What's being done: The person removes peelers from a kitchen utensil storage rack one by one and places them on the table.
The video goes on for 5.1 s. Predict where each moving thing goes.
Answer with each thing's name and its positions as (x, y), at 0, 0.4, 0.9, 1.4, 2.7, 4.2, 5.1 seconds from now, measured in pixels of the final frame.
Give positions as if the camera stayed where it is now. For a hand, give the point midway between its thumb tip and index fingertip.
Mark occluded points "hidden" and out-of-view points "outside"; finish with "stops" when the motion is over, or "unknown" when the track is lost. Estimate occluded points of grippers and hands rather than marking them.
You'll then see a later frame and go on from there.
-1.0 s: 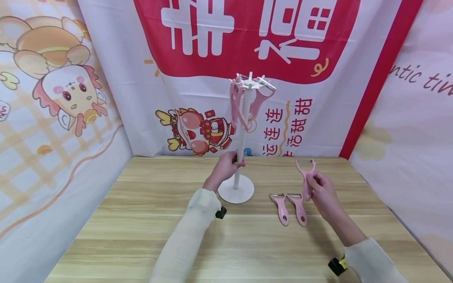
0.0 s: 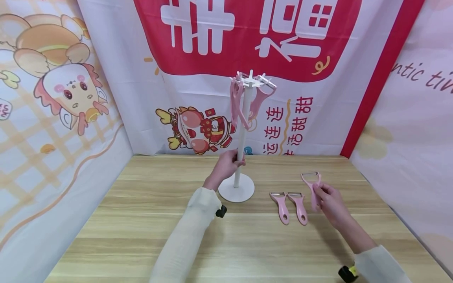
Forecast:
pink peeler: (314, 189) (316, 193) (320, 199) (320, 204) (318, 205) stops
right hand: (309, 185) (311, 191) (315, 198) (316, 202) (318, 199) (278, 155) (266, 119)

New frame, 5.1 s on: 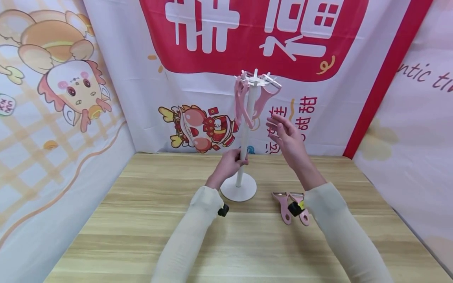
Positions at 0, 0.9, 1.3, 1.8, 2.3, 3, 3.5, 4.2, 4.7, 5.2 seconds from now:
pink peeler: (265, 96) (265, 96) (266, 98) (271, 90) (278, 88) (286, 95) (288, 105) (296, 121) (301, 131) (307, 139)
right hand: (270, 118) (261, 93) (261, 91) (267, 83) (271, 83) (281, 93) (286, 103) (292, 120) (296, 128) (301, 136)

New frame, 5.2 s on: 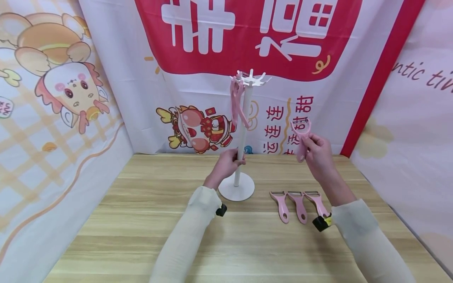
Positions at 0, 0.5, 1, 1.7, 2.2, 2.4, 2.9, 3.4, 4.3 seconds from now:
pink peeler: (302, 138) (310, 149) (315, 160) (325, 174) (329, 181) (331, 184) (334, 192) (335, 199) (334, 202)
right hand: (296, 135) (304, 146) (310, 158) (320, 172) (325, 181) (326, 185) (328, 194) (332, 200) (331, 204)

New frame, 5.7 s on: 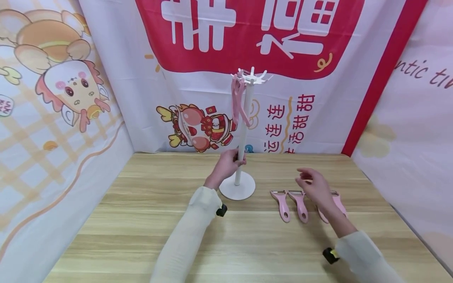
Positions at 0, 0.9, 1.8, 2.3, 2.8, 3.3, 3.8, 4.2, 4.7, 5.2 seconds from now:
pink peeler: (241, 102) (241, 102) (241, 102) (241, 102) (241, 102) (241, 102) (239, 102) (240, 101) (237, 98) (230, 98)
left hand: (242, 160) (242, 159) (242, 158) (242, 157) (219, 132) (232, 107) (238, 101) (238, 99) (236, 94) (231, 94)
right hand: (293, 174) (237, 141) (235, 143) stops

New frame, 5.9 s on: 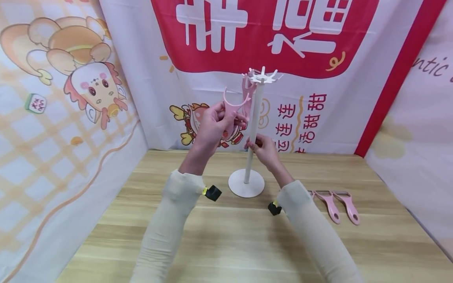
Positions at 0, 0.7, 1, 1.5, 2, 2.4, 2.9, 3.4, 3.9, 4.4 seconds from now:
pink peeler: (233, 112) (223, 142) (220, 150) (216, 160) (215, 169) (213, 176) (211, 184) (211, 191) (210, 195) (209, 196)
left hand: (234, 108) (225, 138) (222, 147) (218, 157) (215, 166) (213, 173) (210, 181) (210, 188) (209, 192) (206, 195)

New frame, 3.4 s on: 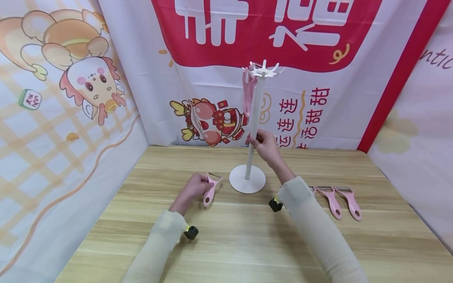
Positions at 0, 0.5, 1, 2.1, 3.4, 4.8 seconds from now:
pink peeler: (246, 90) (246, 90) (246, 90) (246, 90) (247, 93) (236, 86)
left hand: (210, 185) (209, 189) (206, 192) (220, 157) (245, 91) (234, 85)

